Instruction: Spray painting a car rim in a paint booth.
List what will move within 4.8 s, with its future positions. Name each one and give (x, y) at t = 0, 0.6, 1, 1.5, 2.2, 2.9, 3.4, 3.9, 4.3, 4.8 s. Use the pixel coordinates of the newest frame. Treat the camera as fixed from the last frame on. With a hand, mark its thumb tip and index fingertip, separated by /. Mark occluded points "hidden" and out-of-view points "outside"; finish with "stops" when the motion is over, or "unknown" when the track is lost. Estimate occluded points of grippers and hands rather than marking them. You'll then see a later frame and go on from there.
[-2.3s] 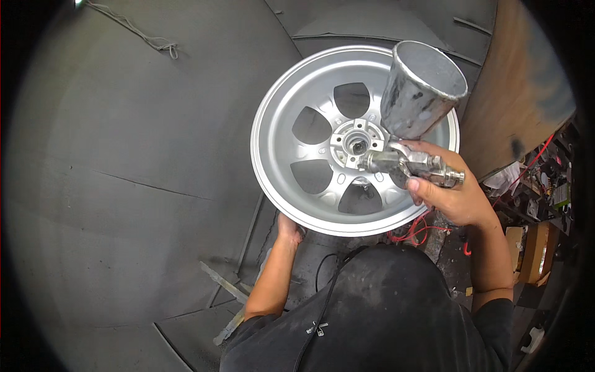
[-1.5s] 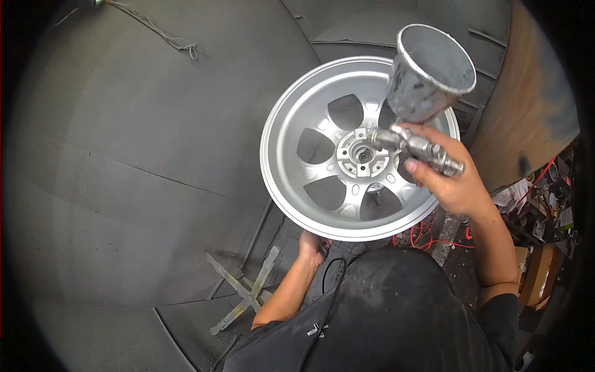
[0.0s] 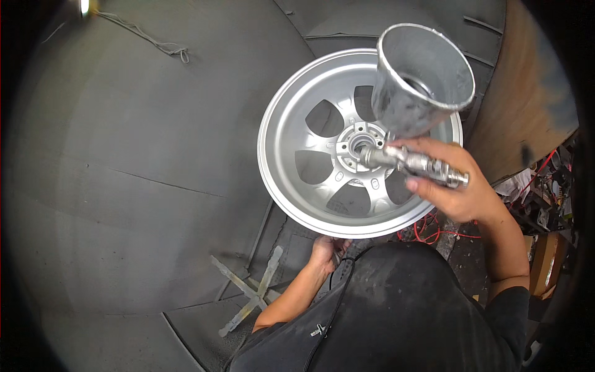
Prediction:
metal spray gun with paint cup: (414, 141) (416, 144) (438, 117) (415, 139) (409, 156) (406, 173) (429, 111) (413, 155) (420, 183) (423, 169)
red air hose: (427, 231) (427, 229) (424, 231) (423, 231) (423, 230) (419, 234) (423, 233) (418, 237) (406, 239) (404, 250)
left hand: (332, 225)/(341, 224) (312, 215)/(320, 215) (336, 232)/(342, 225) (323, 223)/(330, 217) (312, 215)/(321, 215) (314, 215)/(325, 214) (347, 245)/(355, 236) (316, 221)/(324, 217) (346, 239)/(353, 230) (322, 222)/(327, 217)
right hand: (413, 191)/(396, 154) (416, 183)/(402, 151) (430, 153)/(422, 124) (412, 184)/(398, 148) (411, 195)/(398, 164) (412, 213)/(393, 178) (418, 149)/(412, 115) (412, 199)/(399, 167) (423, 228)/(405, 194) (416, 222)/(398, 183)

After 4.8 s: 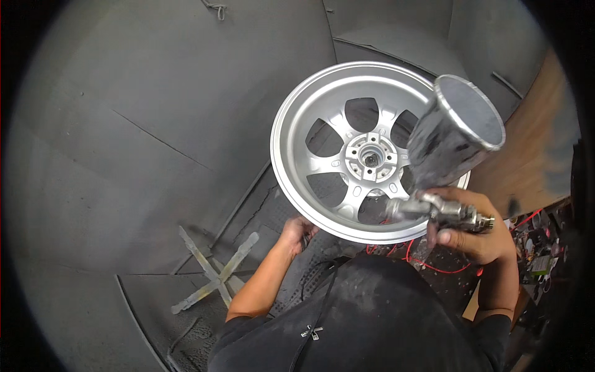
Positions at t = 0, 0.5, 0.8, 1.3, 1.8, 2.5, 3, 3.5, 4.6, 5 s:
silver alloy car rim: (370, 154) (366, 152) (368, 153) (382, 167) stops
metal spray gun with paint cup: (441, 191) (462, 82) (513, 157) (445, 228) (402, 276) outside outside outside outside hidden
red air hose: (416, 258) (432, 256) (434, 245) (403, 239) (413, 244) (382, 353) outside (386, 334) (412, 274) (451, 282)
left hand: (308, 219)/(314, 215) (332, 248)/(341, 237) (336, 247)/(343, 233) (330, 267)/(331, 262) (363, 350)/(358, 351) outside (431, 352)/(430, 348) outside (381, 329)/(377, 325) (346, 261)/(335, 240)
right hand: (435, 233)/(421, 196) (456, 111)/(452, 82) (498, 170)/(502, 152) (436, 243)/(438, 227) (412, 284)/(401, 270) outside outside (403, 348)/(392, 345) (420, 282)/(419, 273) (357, 277)/(350, 310)

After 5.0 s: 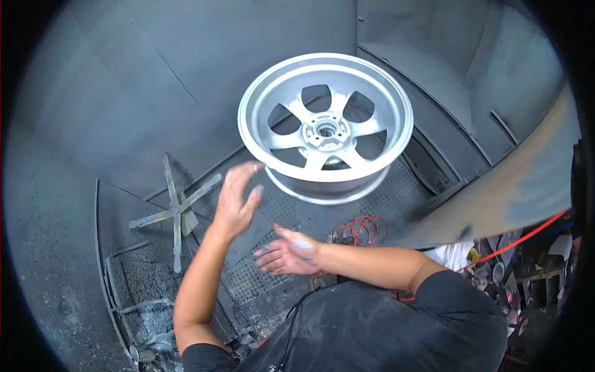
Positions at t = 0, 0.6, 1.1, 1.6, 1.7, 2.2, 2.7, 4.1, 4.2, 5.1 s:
silver alloy car rim: (325, 127) (333, 109) (337, 106) (347, 113) (346, 115) (330, 133) (330, 153) (325, 145) stops
metal spray gun with paint cup: hidden hidden hidden hidden hidden hidden hidden (154, 361) (153, 351) (389, 232)
red air hose: (361, 232) (361, 232) (361, 232) (361, 232) (361, 232) (361, 232) (361, 232) (293, 289) (308, 286) (384, 342)
left hand: (262, 191)/(260, 170) (334, 47)/(323, 46) (332, 44)/(321, 49) outside outside/(190, 1) (249, 135)/(264, 143) (280, 202)/(288, 209) outside outside (351, 278)/(341, 267)
right hand: (275, 225)/(259, 255) (283, 225)/(268, 230) (285, 212)/(266, 218) (304, 193)/(279, 201) (307, 183)/(283, 192) (346, 147)/(333, 154) (370, 175)/(366, 183) (298, 293)/(302, 280) (303, 299)/(307, 286) (364, 240)/(382, 223)

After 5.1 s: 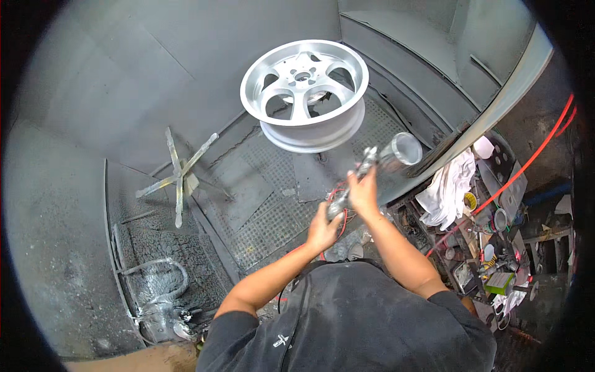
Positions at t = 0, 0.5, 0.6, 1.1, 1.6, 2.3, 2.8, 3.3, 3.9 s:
silver alloy car rim: (305, 93) (305, 93) (305, 93) (308, 93) (301, 87) (305, 89) (297, 79) (296, 82) (313, 102)
metal spray gun with paint cup: (372, 164) (402, 114) (387, 124) (340, 96) (336, 105) (392, 98) (362, 117) (313, 115) (356, 111)
red air hose: (339, 212) (342, 205) (341, 193) (321, 165) (324, 160) (342, 179) (338, 161) (315, 153) (327, 158)
left hand: (340, 215)/(330, 205) (366, 167)/(364, 141) (343, 149)/(341, 123) (312, 89)/(298, 70) (306, 114)/(312, 95) (272, 110)/(263, 97) (325, 132)/(320, 117) (278, 137)/(273, 121) (298, 59)/(283, 50)
right hand: (348, 173)/(366, 158) (393, 141)/(393, 109) (382, 153)/(377, 117) (329, 112)/(334, 98) (326, 117)/(333, 106) (381, 113)/(386, 98) (355, 134)/(355, 119) (309, 131)/(307, 120) (341, 126)/(352, 113)

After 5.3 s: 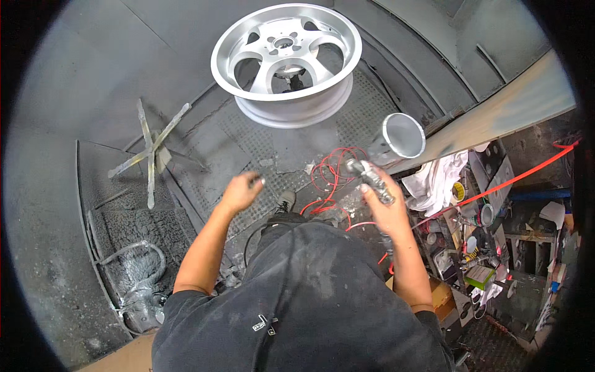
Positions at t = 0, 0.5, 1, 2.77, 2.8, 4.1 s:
metal spray gun with paint cup: (377, 171) (362, 169) (392, 158) (356, 160) (362, 157) (342, 166)
red air hose: (332, 181) (318, 176) (313, 169) (306, 166) (305, 166) (300, 165)
left hand: (263, 184)/(259, 176) (263, 116)/(260, 96) (263, 121)/(263, 99) (259, 115)/(259, 96) (257, 115)/(257, 96) (224, 101)/(231, 88)
right hand: (364, 187)/(368, 168) (348, 186)/(353, 167) (373, 170)/(383, 156) (342, 176)/(349, 157) (349, 173)/(356, 154) (330, 181)/(336, 160)

